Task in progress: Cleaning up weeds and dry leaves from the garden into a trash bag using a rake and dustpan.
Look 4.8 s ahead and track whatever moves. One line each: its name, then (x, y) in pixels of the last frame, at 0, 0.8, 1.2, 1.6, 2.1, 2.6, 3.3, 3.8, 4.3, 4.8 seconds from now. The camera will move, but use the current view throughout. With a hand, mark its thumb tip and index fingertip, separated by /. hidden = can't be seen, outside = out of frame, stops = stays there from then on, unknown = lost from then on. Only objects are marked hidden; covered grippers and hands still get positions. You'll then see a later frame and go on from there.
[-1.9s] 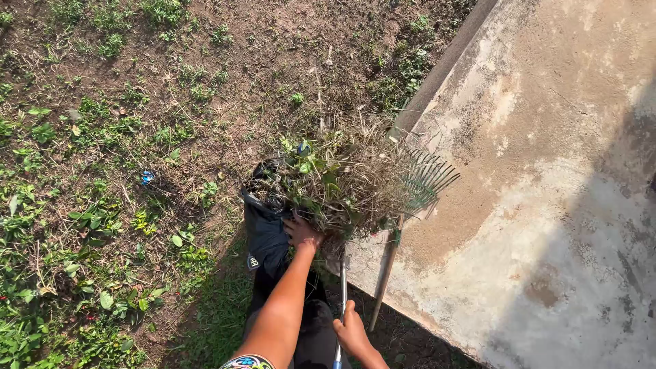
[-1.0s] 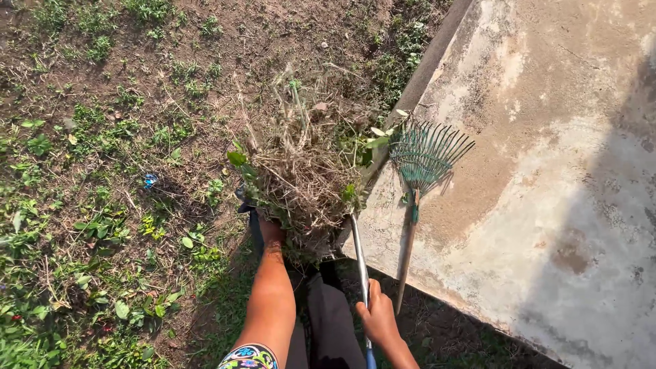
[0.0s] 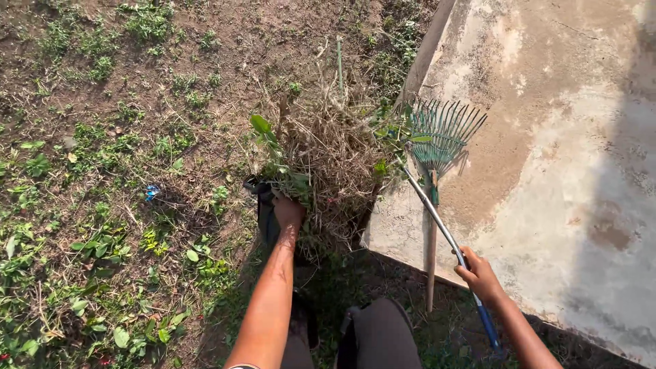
blue long-handled dustpan: (418, 190) (354, 155) stops
black trash bag: (266, 210) (245, 189) (240, 193) (240, 193) (240, 193) (240, 193) (242, 184) (260, 165) (276, 198) (267, 209)
bundle of dry weeds: (328, 164) (323, 133) (305, 95) (302, 91) (302, 100) (320, 81) (341, 73) (353, 82) (302, 115) (312, 124)
bunch of green leafy weeds: (395, 138) (375, 96) stops
left hand: (298, 203)/(269, 189) (286, 174)/(246, 155) (286, 162)/(275, 136) (276, 155)/(262, 127) (269, 149)/(250, 122) (273, 149)/(258, 120) (232, 136)/(194, 114) (230, 97)/(237, 94) (228, 78)/(241, 68) (258, 85)/(260, 87)
right hand: (456, 268)/(457, 252) (401, 153)/(405, 144) (321, 158)/(338, 136) (312, 144)/(327, 125) (324, 162)/(330, 128) (298, 162)/(336, 138) (329, 155)/(355, 139) (345, 172)/(362, 147) (327, 170)/(303, 152) (308, 159)/(307, 161)

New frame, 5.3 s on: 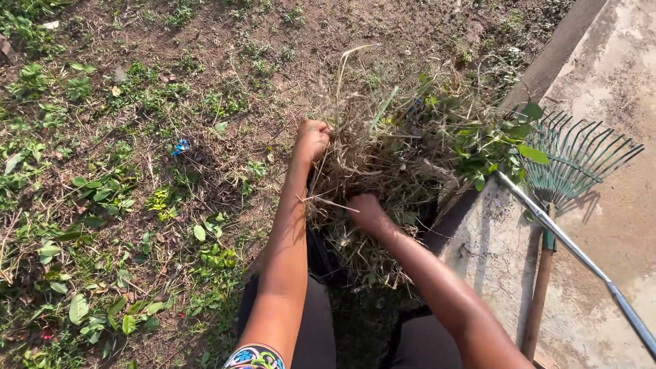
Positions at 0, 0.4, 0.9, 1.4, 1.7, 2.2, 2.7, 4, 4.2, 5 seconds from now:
black trash bag: (328, 244) (322, 246) (326, 245) (323, 252) (320, 249) (334, 215) (337, 226) (332, 216) stops
bundle of dry weeds: (377, 169) (361, 167) (366, 185) (356, 175) (342, 178) (341, 182) (345, 201) (351, 210) (351, 210) (342, 221)
left hand: (325, 135)/(331, 135) (313, 131)/(317, 131) (325, 121)/(326, 118) (314, 124)/(317, 128) (304, 118)/(309, 125) (315, 129)/(315, 124) (310, 122)/(310, 132) (323, 129)/(330, 124) (323, 132)/(329, 128) (331, 128)/(327, 125)
right hand: (356, 211)/(357, 210) (337, 203)/(340, 199) (478, 130)/(488, 129) (378, 155)/(384, 137) (343, 200)/(339, 185) (306, 180)/(301, 175) (331, 213)/(331, 184) (437, 166)/(445, 159) (383, 211)/(385, 193) (349, 184)/(343, 153)

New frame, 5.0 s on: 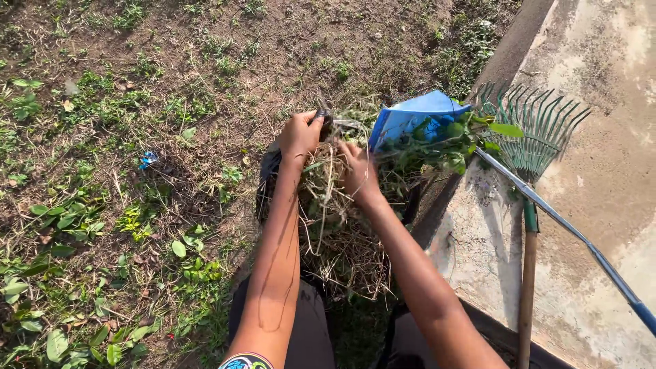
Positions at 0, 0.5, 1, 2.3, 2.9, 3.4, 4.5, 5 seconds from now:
black trash bag: (333, 205) (350, 197) (344, 184) (343, 165) (349, 160) (346, 164) (353, 156) (361, 162)
bundle of dry weeds: (343, 210) (351, 207) (324, 181) (348, 164) (351, 157) (340, 154) (350, 147) (356, 155)
left hand: (322, 116)/(318, 114) (353, 133)/(362, 128) (260, 103)/(262, 99) (277, 126)/(276, 126) (271, 120)/(264, 122) (276, 144)/(266, 159) (285, 211)/(282, 226) (290, 188)/(285, 195)
right hand: (347, 172)/(338, 141) (332, 165)/(335, 147) (335, 142)/(344, 129) (310, 150)/(300, 134) (316, 137)/(311, 118) (345, 185)/(343, 162) (358, 182)/(341, 167) (367, 191)/(342, 179)

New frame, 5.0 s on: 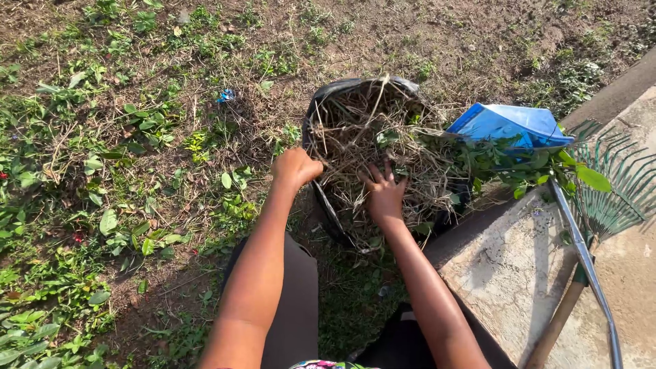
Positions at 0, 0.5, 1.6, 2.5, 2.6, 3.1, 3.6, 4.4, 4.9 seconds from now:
blue long-handled dustpan: (509, 128) (509, 128) (509, 128) (509, 128) (509, 128) (509, 128) (478, 165) (488, 190) (466, 176)
black trash bag: (381, 164) (401, 166) (379, 158) (374, 159) (369, 158) (351, 168) (360, 179) (350, 201) (350, 201)
bundle of dry weeds: (379, 156) (401, 146) (385, 146) (379, 139) (376, 139) (328, 174) stops
bunch of green leafy weeds: (533, 169) (533, 169) (533, 169) (533, 169) (533, 169) (533, 169) (533, 169) (487, 212) (406, 186)
left hand: (310, 168)/(304, 173) (369, 194)/(350, 205) (364, 200)/(339, 176) (381, 246)/(380, 244) (378, 255)/(377, 250) (374, 263)/(377, 253) (427, 263)/(426, 254) (469, 219)/(461, 217) (389, 202)/(403, 189)
right hand: (379, 194)/(359, 175) (394, 176)/(378, 162) (375, 247)/(386, 214) (358, 197)/(357, 192) (353, 201)/(352, 198) (427, 190)/(427, 180) (502, 275)/(511, 275) (489, 315)/(497, 303) (459, 288)/(468, 275)

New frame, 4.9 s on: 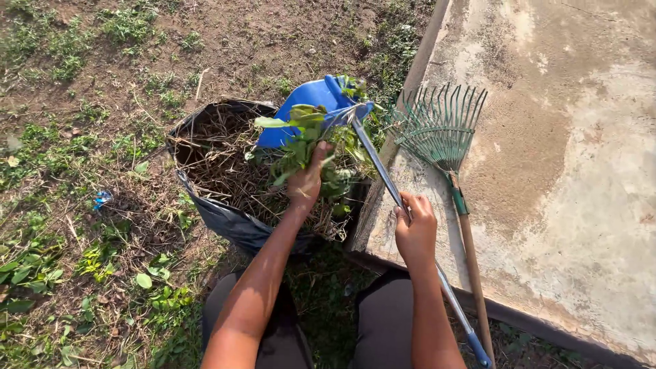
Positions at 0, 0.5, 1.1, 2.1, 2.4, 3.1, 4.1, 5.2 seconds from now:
blue long-handled dustpan: (318, 111) (356, 101) (422, 72) (502, 107) (476, 105) stops
black trash bag: (261, 179) (261, 179) (261, 179) (261, 179) (261, 179) (261, 179) (261, 179) (258, 206)
bunch of green leafy weeds: (305, 144) (241, 125) (268, 171) (217, 189) stops
left hand: (315, 164)/(320, 146) (262, 144)/(261, 157) (265, 210)/(255, 174) (337, 181)/(330, 169) (331, 178)/(324, 167) (282, 153)/(278, 143) (230, 110)/(226, 106) (270, 129)/(272, 130)
right hand: (397, 210)/(399, 195) (415, 205)/(416, 195) (472, 204)/(471, 196) (501, 212)/(515, 208) (375, 175)/(376, 155) (328, 126)/(337, 129) (298, 156)/(295, 133) (267, 204)/(260, 188)

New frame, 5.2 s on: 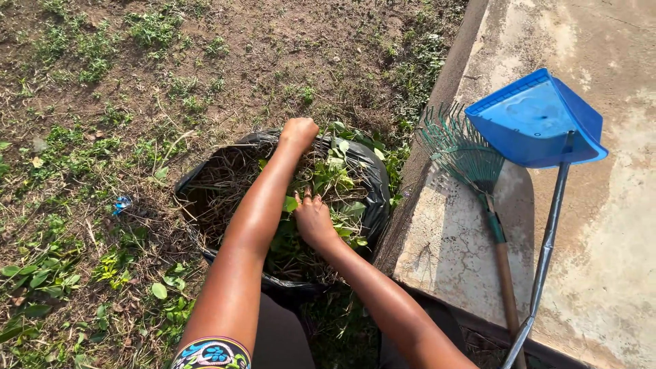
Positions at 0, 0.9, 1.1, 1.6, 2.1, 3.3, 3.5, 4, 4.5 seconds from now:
black trash bag: (285, 210) (280, 211) (275, 208) (272, 208) (276, 204) (288, 173) (289, 161) (303, 159) (319, 168)
left hand: (306, 134)/(307, 135) (327, 149)/(340, 141) (331, 140)/(342, 134) (328, 148)/(331, 140) (344, 155)/(362, 146) (323, 250)/(315, 227) (321, 221)/(318, 217) (305, 214)/(311, 207) (238, 184)/(212, 179)
right hand: (305, 211)/(298, 194) (294, 215)/(292, 212) (292, 207)/(291, 204) (324, 221)/(349, 194) (295, 189)/(312, 159) (390, 222)/(389, 217) (388, 211)/(389, 204) (384, 214)/(384, 207) (316, 164)/(295, 135)

